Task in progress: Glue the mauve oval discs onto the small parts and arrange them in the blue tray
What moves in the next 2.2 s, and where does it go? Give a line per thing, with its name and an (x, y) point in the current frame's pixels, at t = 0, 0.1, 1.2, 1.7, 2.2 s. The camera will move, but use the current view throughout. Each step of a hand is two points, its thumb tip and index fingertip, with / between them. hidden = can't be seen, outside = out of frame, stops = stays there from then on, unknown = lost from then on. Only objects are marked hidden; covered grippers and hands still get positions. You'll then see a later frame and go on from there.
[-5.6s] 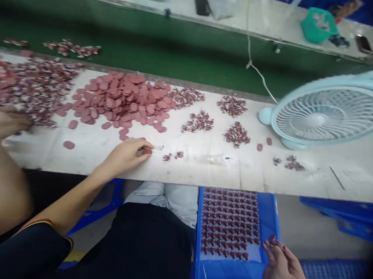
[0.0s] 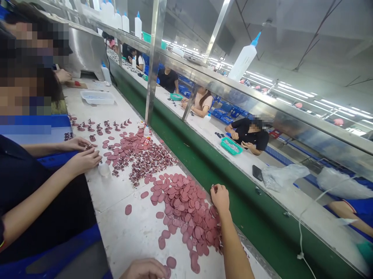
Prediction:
handful of small maroon parts: (216, 189) (220, 194) (278, 239) outside outside
right hand: (212, 188)/(215, 189) (216, 192)/(219, 193) (267, 230)/(269, 237) outside outside

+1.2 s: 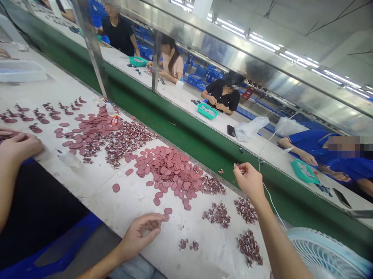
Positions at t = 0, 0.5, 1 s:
handful of small maroon parts: (242, 169) outside outside
right hand: (236, 167)/(238, 171) outside outside

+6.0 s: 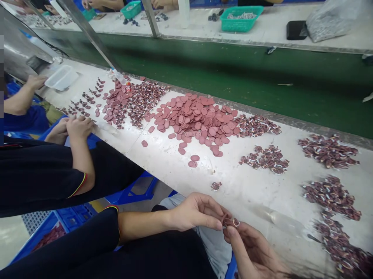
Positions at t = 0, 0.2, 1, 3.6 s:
mauve oval disc: (192, 164) (192, 164) (192, 164) (213, 190)
left hand: (221, 230)/(221, 216) (225, 233)/(222, 224) (229, 233)/(228, 225) (213, 193)/(219, 185)

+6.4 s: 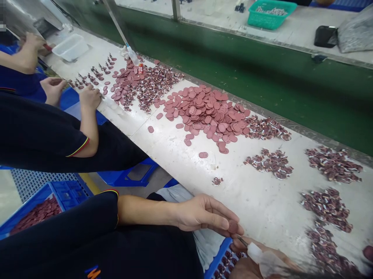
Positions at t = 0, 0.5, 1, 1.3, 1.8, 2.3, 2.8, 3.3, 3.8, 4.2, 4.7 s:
mauve oval disc: (233, 227) (229, 222) (202, 192) (203, 192) (216, 210) (218, 214) (224, 220) (222, 217) outside outside outside
small maroon and white part: (217, 181) (217, 181) (217, 181) (217, 180) (222, 212) (224, 215) (231, 222) (229, 220) outside outside outside
left hand: (228, 226)/(239, 222) (226, 221)/(235, 217) (201, 192)/(208, 190) (200, 191)/(208, 189) (207, 213)/(214, 201) (214, 220)/(214, 215) (219, 228)/(218, 222) (216, 214)/(217, 213) (208, 161)/(208, 155) (218, 170)/(213, 163) (205, 165)/(208, 156)

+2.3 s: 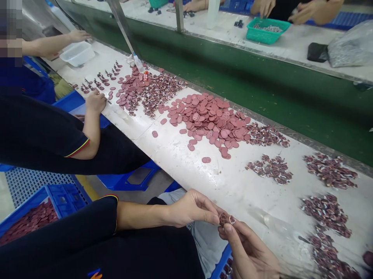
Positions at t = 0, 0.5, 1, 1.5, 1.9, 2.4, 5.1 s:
mauve oval disc: (224, 219) (230, 225) (227, 222) outside outside outside hidden
mauve oval disc: (206, 160) (206, 160) (206, 160) (207, 158) (212, 165) (208, 167) (231, 224)
small maroon and white part: (230, 220) (238, 227) (235, 225) outside outside outside hidden
left hand: (220, 225)/(219, 220) (226, 232)/(224, 227) (222, 219)/(222, 218) (211, 167)/(211, 161) (222, 176)/(217, 168) (210, 170)/(212, 161) (228, 221)/(235, 219)

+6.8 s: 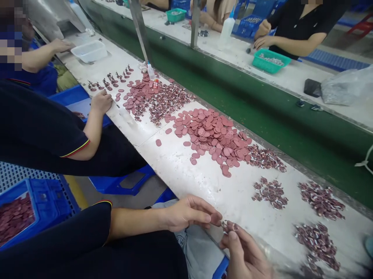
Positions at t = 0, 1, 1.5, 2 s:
mauve oval disc: (215, 219) (220, 227) (221, 232) (229, 247)
small maroon and white part: (229, 227) (226, 228) (228, 230) (237, 250)
left hand: (212, 221)/(216, 214) (217, 233)/(215, 228) (219, 235)/(218, 230) (225, 243)/(224, 237)
right hand: (232, 226)/(232, 223) (220, 234)/(222, 230) (220, 236)/(224, 231) unknown

